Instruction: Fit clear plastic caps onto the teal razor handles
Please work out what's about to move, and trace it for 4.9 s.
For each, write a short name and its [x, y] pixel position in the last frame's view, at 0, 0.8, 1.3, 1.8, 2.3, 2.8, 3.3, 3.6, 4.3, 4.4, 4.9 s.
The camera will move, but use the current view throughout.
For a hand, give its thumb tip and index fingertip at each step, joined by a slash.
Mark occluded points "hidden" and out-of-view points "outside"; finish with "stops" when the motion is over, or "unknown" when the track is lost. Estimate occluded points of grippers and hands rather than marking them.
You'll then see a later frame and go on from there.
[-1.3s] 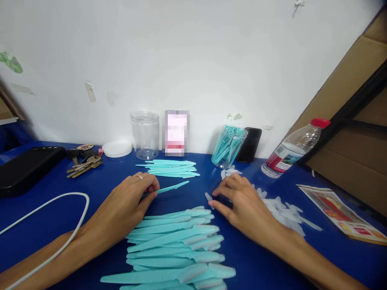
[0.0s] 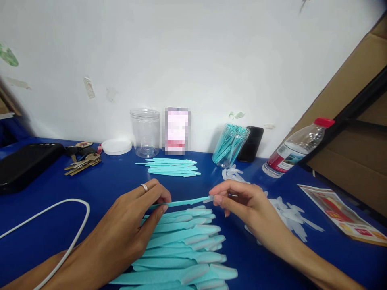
teal razor handle: [178, 204] [182, 205] [180, 214] [175, 214] [173, 217] stops
clear plastic cap: [212, 198] [215, 200] [210, 213] [204, 209] stops
teal razor handle: hidden hidden hidden hidden hidden hidden [163, 179] [159, 180] [152, 180] [149, 179] [171, 187]
teal razor handle: hidden hidden hidden hidden hidden hidden [161, 185] [155, 187] [150, 184] [149, 184] [144, 181]
left hand: [165, 202]/[168, 209] [163, 204]/[181, 205] [157, 219]/[179, 224] [165, 213]/[176, 220] [158, 193]/[172, 182] [153, 185]/[167, 174] [154, 188]/[159, 188] [151, 187]/[153, 184] [149, 179]/[147, 186] [147, 175]/[146, 182] [157, 192]/[161, 193]
right hand: [213, 195]/[211, 199] [218, 200]/[224, 204] [217, 212]/[221, 214] [204, 216]/[213, 211] [216, 193]/[210, 196] [232, 181]/[226, 181] [233, 186]/[229, 190] [227, 183]/[228, 186] [223, 188]/[222, 192] [223, 188]/[223, 192] [218, 189]/[218, 194]

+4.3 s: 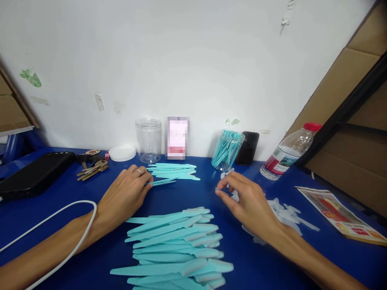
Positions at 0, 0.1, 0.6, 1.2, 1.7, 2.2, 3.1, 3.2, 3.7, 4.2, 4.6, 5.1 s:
teal razor handle: [155, 184] [152, 183] [173, 189] [175, 200] [178, 205] [179, 213] [178, 213] [176, 211] [173, 215] stops
clear plastic cap: [218, 189] [219, 190] [223, 190] [213, 197] [213, 201] [205, 212] [200, 210] [201, 206] [200, 211] stops
teal razor handle: [154, 187] [153, 186] [149, 183] [149, 183] [149, 183] [149, 183] [149, 183] [149, 183] [149, 183] [157, 190] [157, 191] [175, 202]
left hand: [153, 182]/[151, 189] [151, 179]/[150, 186] [160, 193]/[163, 195] [158, 207]/[171, 208] [158, 210]/[170, 216] [156, 221]/[170, 229] [159, 222]/[183, 215] [161, 213]/[181, 207] [161, 190]/[165, 193] [151, 188]/[159, 184] [151, 190]/[152, 195] [165, 202]/[174, 201]
right hand: [220, 189]/[219, 193] [220, 189]/[220, 193] [214, 190]/[214, 195] [213, 188]/[212, 196] [210, 191]/[218, 201] [204, 204]/[211, 213] [201, 206]/[224, 225] [201, 204]/[215, 219] [210, 199]/[206, 202] [232, 181]/[226, 181] [236, 189]/[235, 192] [236, 189]/[233, 193]

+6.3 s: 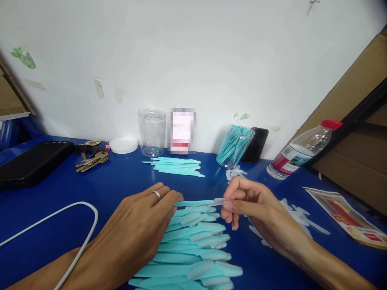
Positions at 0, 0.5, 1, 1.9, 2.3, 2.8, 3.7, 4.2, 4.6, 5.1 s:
teal razor handle: [183, 204] [186, 209] [184, 203] [172, 206] [172, 206] [172, 206] [172, 206] [172, 206] [172, 206] hidden
clear plastic cap: [220, 201] [214, 211] [209, 204] [196, 202] stops
teal razor handle: hidden hidden hidden hidden hidden hidden [170, 163] [184, 180] [183, 182] [186, 184]
clear plastic cap: hidden hidden hidden hidden hidden hidden hidden [229, 181] [230, 181] [242, 180]
left hand: [170, 207]/[182, 209] [172, 210]/[184, 217] [170, 204]/[183, 207] [175, 199]/[186, 192] [164, 179]/[171, 168] [160, 180]/[157, 184] [161, 171]/[157, 180] [170, 187]/[162, 203] [170, 186]/[163, 200] [171, 190]/[166, 204]
right hand: [221, 204]/[228, 204] [219, 209]/[223, 214] [214, 203]/[232, 223] [231, 178]/[231, 185] [229, 183]/[229, 188] [240, 174]/[238, 180] [242, 177]/[240, 170] [225, 183]/[222, 179] [226, 181]/[227, 189] [233, 169]/[237, 187]

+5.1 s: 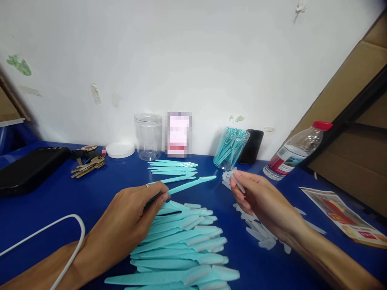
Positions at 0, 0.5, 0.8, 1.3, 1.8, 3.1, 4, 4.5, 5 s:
teal razor handle: [182, 188] [183, 190] [183, 190] [184, 191] [185, 200] [168, 195] [171, 204] stops
clear plastic cap: [237, 182] [227, 185] [230, 181] [224, 181] [217, 195] [194, 195] [192, 199] stops
teal razor handle: [164, 205] [166, 207] [166, 207] [167, 208] [172, 215] [163, 200] [164, 207] [162, 201] [162, 194]
clear plastic cap: hidden hidden hidden hidden hidden hidden [229, 186] [226, 190] [221, 188]
left hand: [167, 195]/[162, 208] [168, 197]/[165, 208] [169, 197]/[166, 208] [168, 197]/[167, 207] [168, 205]/[173, 209] [160, 193]/[159, 201] [162, 196]/[158, 207] [169, 195]/[167, 206] [164, 193]/[170, 195]
right hand: [228, 172]/[233, 190] [226, 178]/[230, 187] [228, 171]/[232, 190] [225, 179]/[218, 180] [218, 193]/[216, 193] [217, 188]/[219, 193] [234, 189]/[231, 186] [237, 191]/[234, 195] [232, 190]/[231, 194]

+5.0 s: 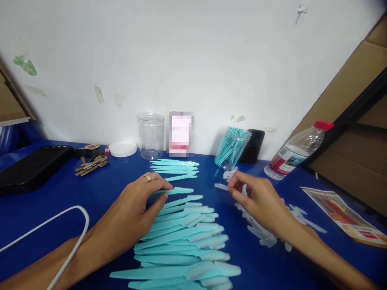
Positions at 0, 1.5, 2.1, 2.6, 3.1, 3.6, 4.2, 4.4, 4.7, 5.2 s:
teal razor handle: [164, 192] [178, 207] [180, 211] [181, 218] [181, 221] [177, 206] [179, 208] [179, 209] [180, 219] [177, 226]
clear plastic cap: [222, 187] [211, 207] [209, 214] [208, 221] [204, 222] [211, 205] [211, 206] [209, 210] [206, 221] [203, 228]
left hand: [167, 191]/[172, 193] [173, 207]/[189, 204] [172, 210]/[191, 210] [175, 219]/[195, 220] [174, 219]/[197, 219] [169, 205]/[187, 203] [171, 207]/[189, 208] [171, 208]/[189, 209] [173, 221]/[195, 220] [178, 238]/[201, 231]
right hand: [233, 188]/[232, 193] [215, 206]/[221, 209] [209, 223]/[217, 218] [210, 231]/[215, 224] [208, 220]/[211, 225] [211, 213]/[212, 207] [209, 216]/[216, 212] [208, 219]/[215, 215] [205, 230]/[212, 226] [206, 230]/[208, 235]

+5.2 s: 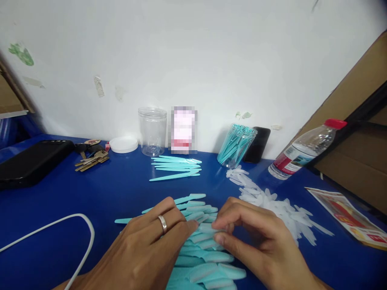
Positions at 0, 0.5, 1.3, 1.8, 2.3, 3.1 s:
teal razor handle: [181, 227] [182, 228] [186, 215] [180, 221] [177, 220] hidden
clear plastic cap: [208, 229] [209, 230] [212, 215] [207, 217] [206, 210] hidden
left hand: [183, 240]/[208, 233] [179, 235]/[202, 235] [175, 217]/[195, 216] [178, 221]/[181, 230] [170, 197]/[173, 202] [171, 190]/[168, 185]
right hand: [213, 231]/[214, 237] [215, 231]/[219, 239] [216, 216]/[223, 222] [212, 220]/[217, 222] [218, 200]/[218, 210] [194, 136]/[192, 138]

